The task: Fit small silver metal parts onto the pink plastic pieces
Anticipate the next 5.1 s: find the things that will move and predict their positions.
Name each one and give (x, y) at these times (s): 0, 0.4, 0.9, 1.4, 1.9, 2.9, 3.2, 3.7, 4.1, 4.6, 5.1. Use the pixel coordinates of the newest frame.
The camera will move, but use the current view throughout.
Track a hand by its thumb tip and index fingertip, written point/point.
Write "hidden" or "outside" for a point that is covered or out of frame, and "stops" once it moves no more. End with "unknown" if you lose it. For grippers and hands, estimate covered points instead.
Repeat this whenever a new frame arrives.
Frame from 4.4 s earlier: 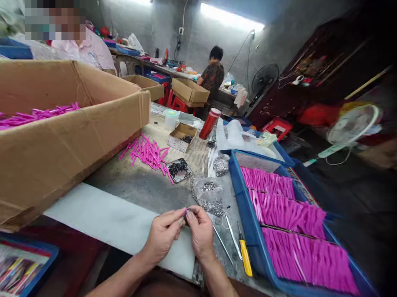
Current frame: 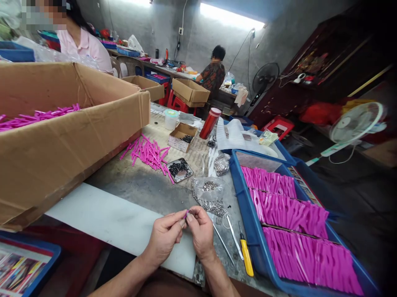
thin metal rod tool: (223, 245) (223, 245) (223, 245) (223, 245) (212, 238) (191, 225) stops
left hand: (184, 222)/(189, 212) (185, 223)/(190, 213) (185, 223)/(190, 213) (190, 224)/(197, 216) (182, 221)/(188, 211) (182, 215)/(183, 217) (183, 215)/(184, 218) (181, 216)/(184, 218) (181, 215)/(184, 217) (181, 215)/(184, 219) (181, 215)/(184, 221)
right hand: (188, 214)/(188, 217) (189, 213)/(188, 219) (189, 213)/(190, 217) (196, 216)/(194, 221) (215, 224)/(213, 221) (196, 231)/(189, 226) (196, 231)/(188, 226) (196, 230)/(188, 226) (196, 230)/(188, 227) (196, 230)/(188, 231) (196, 229)/(188, 231)

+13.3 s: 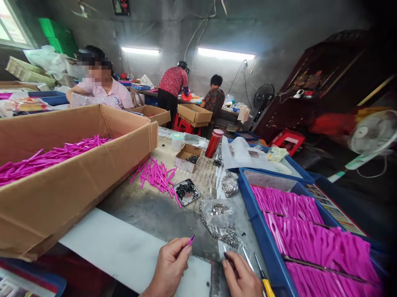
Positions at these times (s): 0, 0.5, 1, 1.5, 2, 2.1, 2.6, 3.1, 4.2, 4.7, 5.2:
pink plastic piece: (190, 241) (198, 246) stops
left hand: (192, 247)/(194, 250) (200, 254)/(200, 242) (198, 255)/(203, 246) (200, 253)/(205, 244) (202, 255)/(209, 249) (203, 254)/(210, 251) (203, 255)/(210, 253) (200, 255)/(208, 251) (198, 257)/(205, 250) (199, 258)/(206, 250) (199, 254)/(207, 255)

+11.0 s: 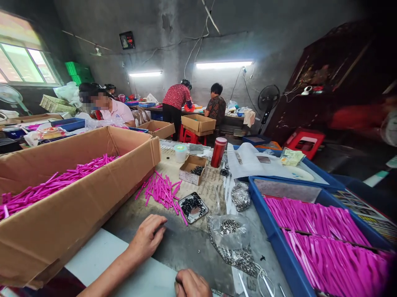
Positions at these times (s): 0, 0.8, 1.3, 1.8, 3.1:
pink plastic piece: (182, 215) (183, 220) (183, 223) (174, 221) (176, 214)

